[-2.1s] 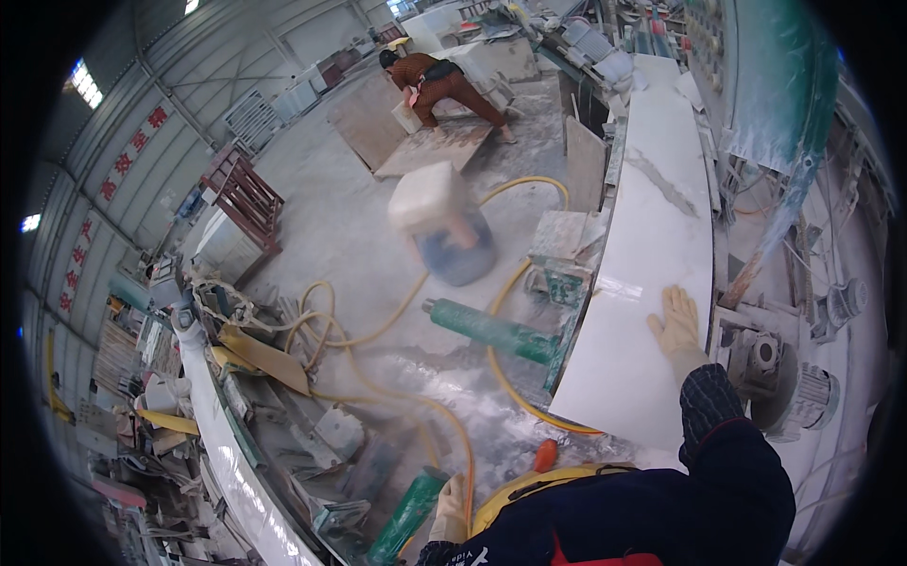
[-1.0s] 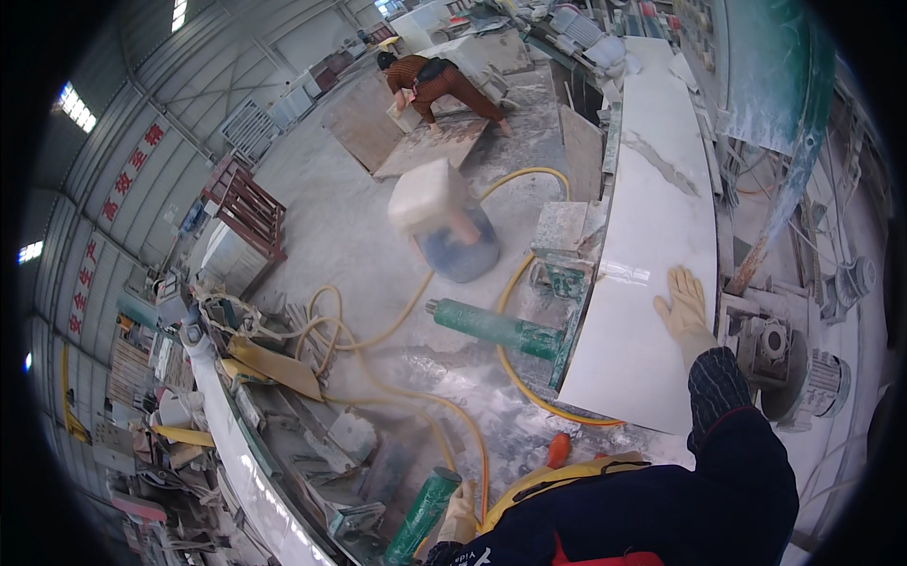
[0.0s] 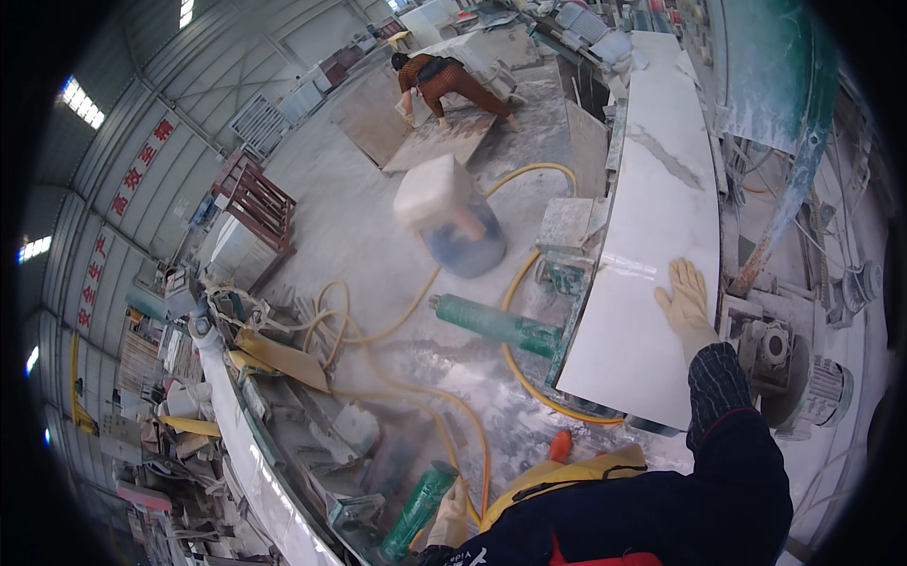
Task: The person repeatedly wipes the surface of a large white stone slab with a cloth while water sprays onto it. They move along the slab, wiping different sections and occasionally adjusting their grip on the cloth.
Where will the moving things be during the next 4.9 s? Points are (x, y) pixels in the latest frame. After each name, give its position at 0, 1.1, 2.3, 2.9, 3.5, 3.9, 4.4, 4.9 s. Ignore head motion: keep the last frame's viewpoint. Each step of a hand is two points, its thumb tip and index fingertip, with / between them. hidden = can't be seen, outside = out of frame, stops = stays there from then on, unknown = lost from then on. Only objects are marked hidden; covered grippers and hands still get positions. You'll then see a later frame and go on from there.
plain white stone tile: (636, 344) (533, 408) stops
white tile with a bold grey vein: hidden (336, 565) (339, 564) (339, 565) outside outside outside outside
left hand: (462, 483)/(468, 482) outside outside outside outside stops
right hand: (661, 292)/(675, 262) (552, 402)/(550, 381) (501, 467)/(509, 464) (524, 468)/(532, 463) (511, 470)/(521, 470) (507, 475)/(518, 474) (502, 482)/(510, 479) (509, 470)/(517, 467)

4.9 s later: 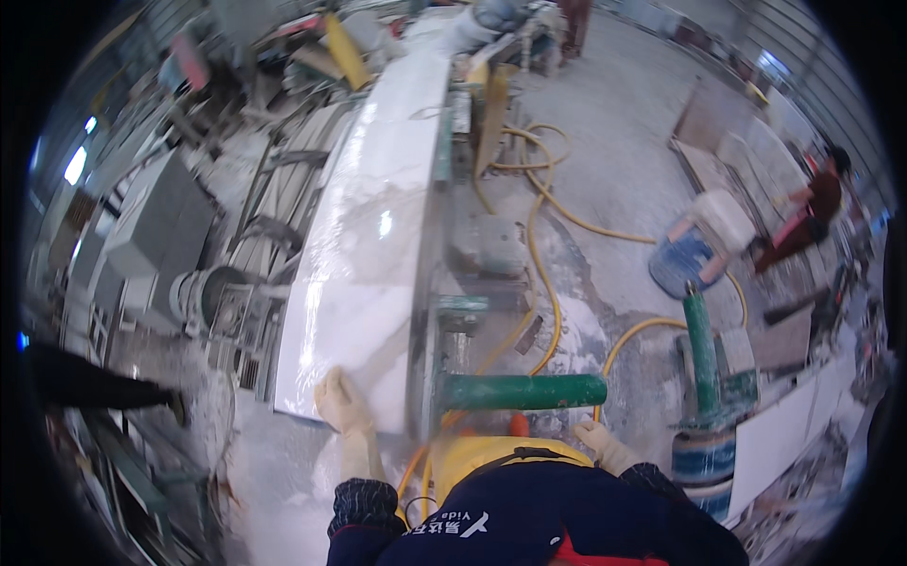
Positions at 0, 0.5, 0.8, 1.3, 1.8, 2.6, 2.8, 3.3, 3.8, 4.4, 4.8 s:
white tile with a bold grey vein: (347, 354) (350, 356) (353, 352) (357, 364) (363, 368) (671, 466) (674, 474) (685, 477) (690, 476) (694, 475) (699, 471)
left hand: (341, 378)/(336, 371) (347, 386)/(332, 374) (347, 390)/(331, 378) (328, 424)/(337, 417) (334, 400)/(339, 384) (679, 416)/(664, 414) (690, 423)/(675, 427) (701, 426)/(687, 427) (705, 427)/(695, 432) (677, 420)/(663, 424) (687, 431)/(669, 434)
right hand: (572, 427)/(570, 428) (615, 350)/(611, 346) (446, 334)/(436, 328) (400, 348)/(401, 345) (437, 418)/(434, 423) (641, 527)/(626, 521) (640, 530)/(624, 523) (653, 529)/(639, 519) (662, 528)/(643, 521) (710, 512)/(719, 512) (727, 463)/(741, 458)

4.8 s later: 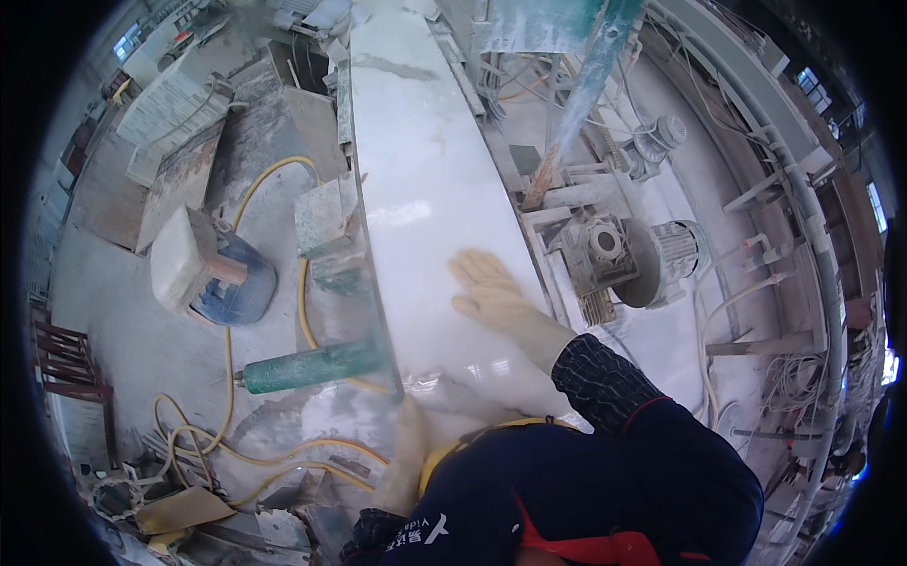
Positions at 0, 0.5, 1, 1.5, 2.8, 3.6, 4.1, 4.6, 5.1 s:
white tile with a bold grey vein: (468, 337) (464, 331) (464, 340) (473, 338) hidden (465, 326) (465, 321) stops
left hand: (409, 394)/(417, 395) (413, 389)/(422, 388) (404, 394)/(420, 393) (402, 498)/(419, 491) (402, 499)/(411, 494) (446, 525)/(443, 523) (430, 521)/(433, 515) stops
right hand: (458, 300)/(454, 264) (460, 293)/(455, 253) (456, 284)/(454, 242) (448, 274)/(446, 236) unknown

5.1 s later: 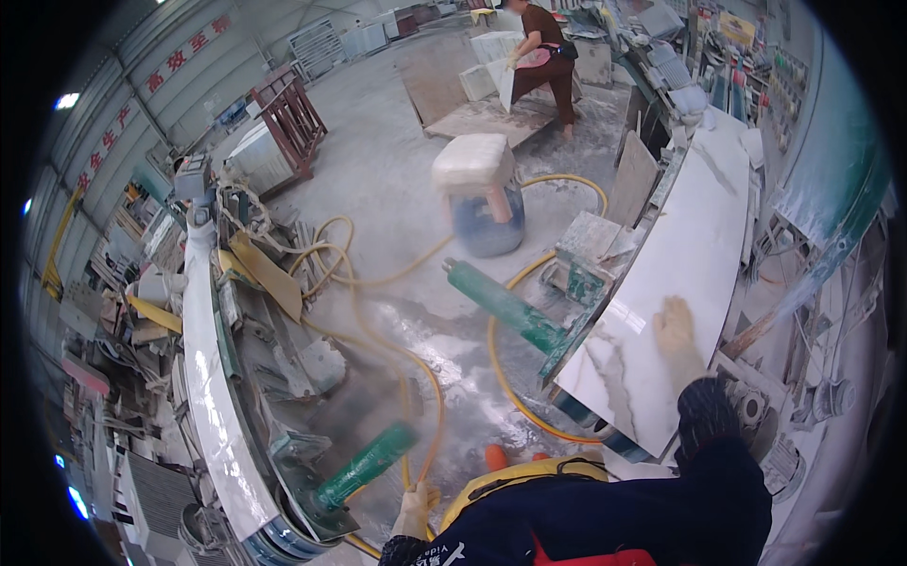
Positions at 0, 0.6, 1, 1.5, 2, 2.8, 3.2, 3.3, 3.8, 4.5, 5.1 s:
white tile with a bold grey vein: (633, 371) (630, 356) (638, 340) (527, 404) stops
grey mottled marble tile: (244, 495) (244, 495) (244, 495) (248, 497) (255, 498) (261, 508) (273, 502) (272, 502) (269, 511) stops
left hand: (423, 481)/(427, 483) (421, 506)/(427, 507) (328, 549)/(320, 546) (282, 476)/(263, 467) (269, 441)/(254, 433) (267, 540)/(252, 537) (250, 510)/(239, 508) (250, 512)/(238, 510) (278, 563)/(262, 557) (284, 546)/(285, 550) (297, 551)/(305, 563)
right hand: (653, 321)/(663, 300) (578, 379)/(572, 349) (594, 365)/(584, 336) (519, 413)/(512, 385) (523, 469)/(533, 448) (486, 442)/(489, 436) (508, 465)/(513, 463) (514, 470)/(516, 472) (490, 443)/(491, 443) (495, 442)/(497, 441) (326, 436)/(323, 429)

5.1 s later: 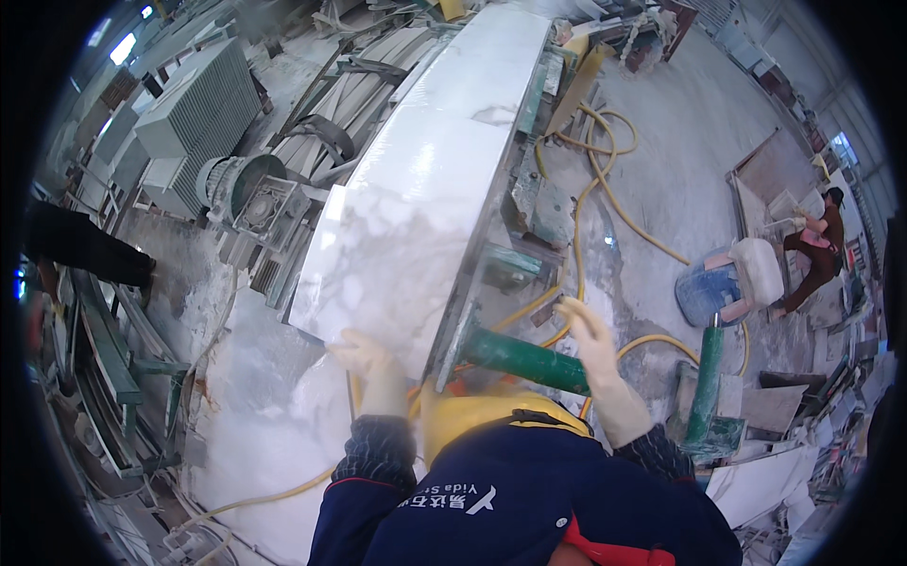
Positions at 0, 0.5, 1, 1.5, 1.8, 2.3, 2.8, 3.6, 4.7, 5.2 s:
grey mottled marble tile: (380, 280) (386, 283) (344, 319) (627, 410) (650, 495) (644, 499) (655, 501) (657, 500) (663, 495) (670, 493)
left hand: (343, 331)/(327, 343) (343, 340)/(338, 337) (344, 312)/(340, 305) (604, 350)/(601, 343) (671, 445)/(669, 438) (674, 449)/(671, 445) (680, 450)/(678, 445) (681, 450)/(679, 444) (654, 443)/(639, 443) (661, 435)/(645, 438)
right hand: (572, 318)/(568, 303) (442, 272)/(440, 272) (393, 367)/(395, 344) (603, 469)/(598, 452) (598, 527)/(597, 517) (598, 526)/(592, 508) (622, 535)/(622, 517) (629, 534)/(619, 509) (699, 486)/(711, 492) (703, 486)/(714, 491)

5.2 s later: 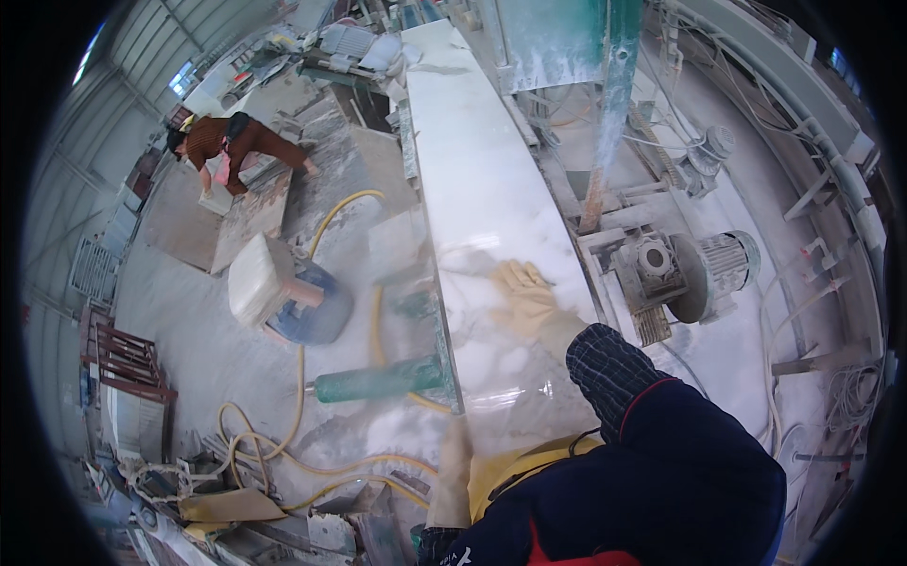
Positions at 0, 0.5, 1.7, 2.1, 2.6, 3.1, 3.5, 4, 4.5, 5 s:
grey mottled marble tile: (522, 354) (520, 349) (525, 339) (524, 334) (521, 330) (518, 325) (516, 322) (513, 319) (511, 316) (510, 309)
left hand: (455, 418)/(468, 420) (441, 519)/(457, 511) (458, 531)/(465, 526) (465, 531)/(472, 527) (471, 535)/(478, 533) (471, 536)/(477, 534) (472, 538)/(478, 536) (470, 542)/(474, 537) stops
right hand: (495, 313)/(498, 272) (493, 302)/(495, 264) (503, 285)/(499, 251) (499, 281)/(497, 248) unknown

